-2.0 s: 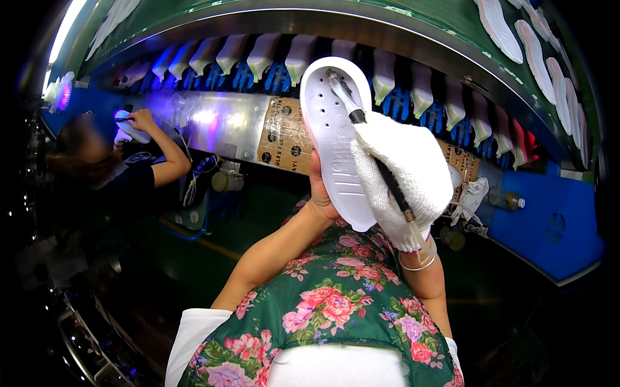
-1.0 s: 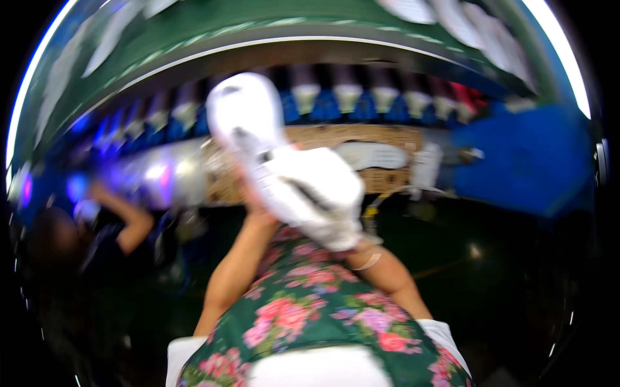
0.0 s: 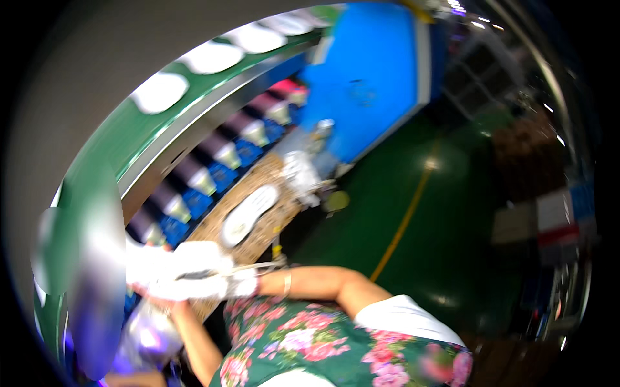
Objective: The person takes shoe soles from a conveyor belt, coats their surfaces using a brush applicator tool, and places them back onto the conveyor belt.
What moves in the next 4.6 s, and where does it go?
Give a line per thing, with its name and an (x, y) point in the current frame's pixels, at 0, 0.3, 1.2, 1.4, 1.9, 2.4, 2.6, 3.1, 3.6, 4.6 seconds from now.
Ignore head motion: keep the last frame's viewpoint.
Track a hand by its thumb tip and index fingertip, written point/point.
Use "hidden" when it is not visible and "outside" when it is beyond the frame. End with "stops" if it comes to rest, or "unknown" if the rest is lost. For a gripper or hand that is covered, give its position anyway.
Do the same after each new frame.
black-handled brush applicator: (194, 276) (206, 288) (220, 315) (208, 306) (210, 317) (210, 310) (195, 256) (245, 240) (237, 251) (174, 319)
white perforated shoe sole: (145, 266) (149, 258) (143, 269) (153, 272) (161, 272) (156, 267) (178, 274) (124, 222) hidden hidden
white perforated shoe sole: hidden (57, 189) (57, 189) (57, 189) (57, 189) (57, 189) (57, 189) (57, 189) (92, 250) (202, 344)
left hand: (129, 283)/(145, 244) (135, 282)/(159, 237) (128, 308)/(147, 256) (129, 309)/(155, 262) (129, 307)/(154, 263) (130, 292)/(157, 254) (151, 286)/(174, 256) (96, 253)/(126, 191) (80, 163)/(74, 159) (167, 310)/(174, 298)
right hand: (187, 289)/(173, 271) (200, 297)/(188, 290) (216, 322)/(205, 320) (211, 317)/(200, 311) (216, 328)/(205, 325) (212, 315)/(202, 310) (192, 264)/(182, 259) (248, 242)/(240, 231) (237, 251)/(232, 243) (182, 312)/(170, 306)

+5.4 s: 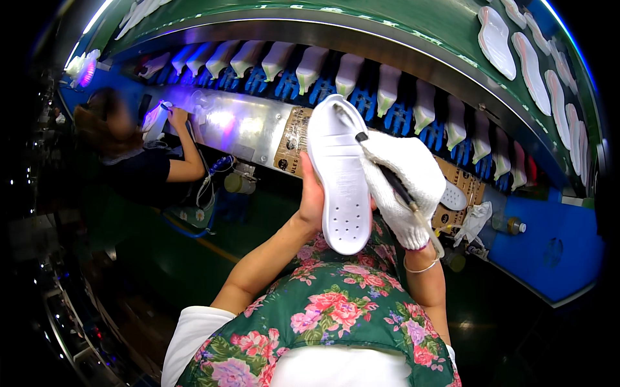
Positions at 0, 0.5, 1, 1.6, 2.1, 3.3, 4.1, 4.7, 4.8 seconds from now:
black-handled brush applicator: (380, 164) (363, 165) (330, 192) (335, 203) (348, 194) (348, 212) (363, 189) (400, 173) (391, 181)
white perforated shoe sole: (341, 174) (337, 172) (318, 146) (305, 120) (302, 114) (361, 165) (354, 156) (367, 165) (369, 168)
left hand: (298, 152)/(362, 149) (297, 146)/(367, 143) (270, 134)/(338, 127) (255, 115)/(340, 128) (250, 103)/(327, 98) (386, 134)/(384, 150) (386, 125)/(381, 153) (361, 158)/(373, 162) (349, 169)/(363, 172)
right hand: (368, 161)/(369, 145) (357, 173)/(355, 158) (327, 192)/(319, 182) (328, 204)/(319, 192) (339, 196)/(336, 185) (338, 216)/(331, 208) (357, 196)/(356, 180) (390, 173)/(389, 163) (382, 183)/(382, 173)

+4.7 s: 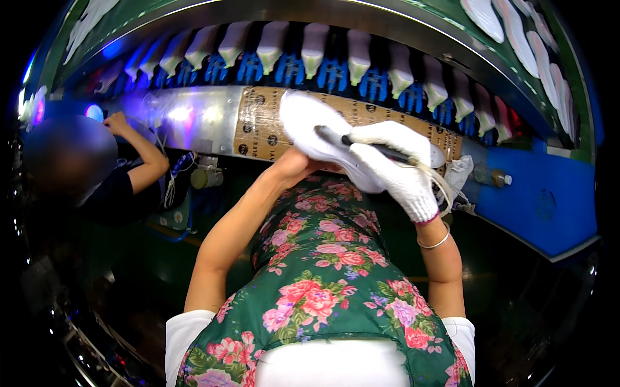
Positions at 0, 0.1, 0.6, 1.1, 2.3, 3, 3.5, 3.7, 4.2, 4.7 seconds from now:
black-handled brush applicator: (370, 147) (362, 157) (371, 168) (359, 140) (328, 165) (333, 192) (334, 196) (339, 196) (347, 195) (331, 198)
white perforated shoe sole: (334, 140) (335, 145) (323, 131) (322, 129) (310, 102) (300, 94) (317, 86) (337, 92) (376, 118) (357, 98)
left hand: (327, 133)/(341, 135) (315, 147)/(332, 147) (284, 136)/(336, 109) (284, 132)/(340, 111) (272, 110)/(345, 98) (251, 98)/(337, 91) (251, 88)/(336, 77) (258, 87)/(353, 92) (312, 78)/(375, 107) (295, 68)/(365, 89)
right hand: (359, 149)/(357, 137) (352, 161)/(350, 149) (358, 169)/(361, 152) (347, 149)/(349, 121) (321, 164)/(319, 148) (322, 194)/(319, 181) (327, 195)/(318, 188) (331, 205)/(329, 192) (338, 206)/(338, 192) (323, 205)/(320, 192)

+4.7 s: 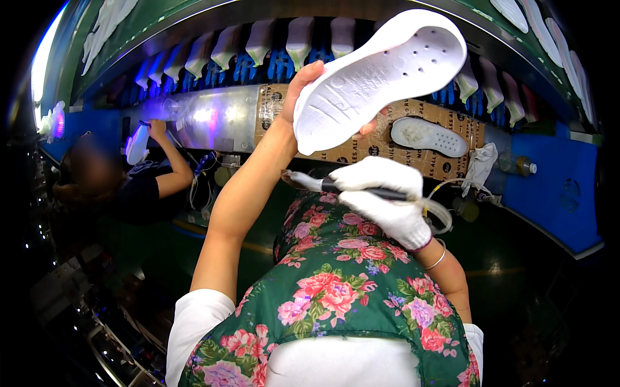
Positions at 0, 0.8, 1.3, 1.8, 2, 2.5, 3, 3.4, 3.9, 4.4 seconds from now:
black-handled brush applicator: (354, 189) (369, 176) (445, 169) (417, 161) (403, 153) (412, 137) (355, 144) (359, 120) (356, 130) (317, 153)
white perforated shoe sole: (376, 84) (346, 92) (389, 20) hidden hidden hidden hidden hidden hidden hidden
white perforated shoe sole: hidden hidden outside outside outside (230, 119) (317, 164) (316, 129) (316, 142) (293, 121)
left hand: (309, 56)/(384, 75) (299, 80)/(359, 84) (314, 5)/(419, 7) outside outside (157, 78)/(171, 59) (271, 138)/(336, 141) (263, 116)/(345, 106) (273, 124)/(342, 111) (245, 110)/(312, 86)
right hand: (346, 196)/(342, 182) (356, 184)/(354, 169) (454, 173)/(455, 159) (421, 159)/(422, 149) (406, 151)/(406, 141) (419, 143)/(415, 122) (348, 150)/(345, 132) (348, 124)/(348, 104) (341, 136)/(341, 124) (320, 159)/(299, 149)

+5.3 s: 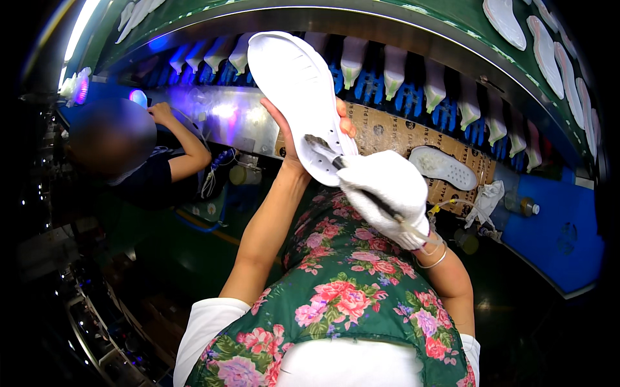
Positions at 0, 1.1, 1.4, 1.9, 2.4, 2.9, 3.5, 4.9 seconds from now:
black-handled brush applicator: (358, 184) (358, 202) (365, 194) (372, 181) (408, 149) (404, 167) (375, 151) (380, 163)
white perforated shoe sole: (303, 106) (365, 135) (361, 145) (360, 131) (369, 132) (358, 130) (365, 140) (339, 97)
left hand: (251, 106)/(333, 98) (363, 93)/(382, 117) (388, 120)/(379, 136) (377, 96)/(381, 125) (363, 124)/(381, 118) (305, 130)/(365, 108) (335, 143)/(380, 132) (294, 98)/(365, 84)
right hand: (348, 189)/(342, 176) (350, 206)/(340, 194) (353, 200)/(350, 189) (367, 188)/(365, 174) (399, 151)/(400, 136) (391, 168)/(398, 151) (369, 154)/(362, 127) (366, 166)/(368, 154)

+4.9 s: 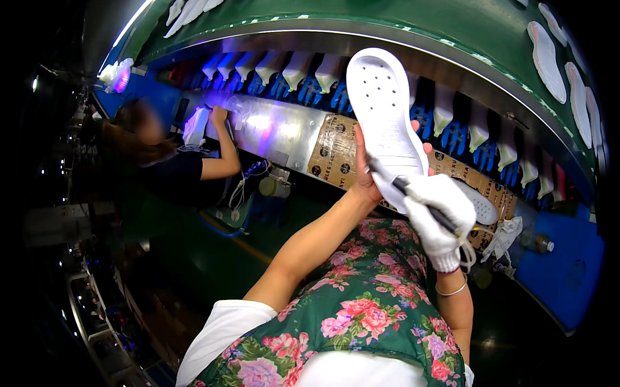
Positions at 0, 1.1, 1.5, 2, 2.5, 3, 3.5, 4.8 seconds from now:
black-handled brush applicator: (418, 198) (414, 217) (401, 224) (444, 197) (483, 224) (436, 215) (445, 200) (410, 179)
white perforated shoe sole: (389, 133) (418, 129) (436, 139) (410, 142) (462, 103) hidden hidden hidden
white perforated shoe sole: hidden hidden hidden hidden outside outside (283, 46) (382, 184)
left hand: (344, 124)/(412, 119) (366, 100)/(435, 126) (377, 109)/(439, 133) (383, 123)/(424, 141) (419, 60)/(490, 93) outside (229, 76)/(222, 56) (347, 160)/(399, 158)
right hand: (405, 199)/(409, 189) (400, 222)/(401, 209) (387, 236)/(386, 226) (441, 190)/(445, 179) (481, 229)/(488, 220) (433, 214)/(436, 205) (447, 201)/(448, 190) (399, 172)/(398, 158)

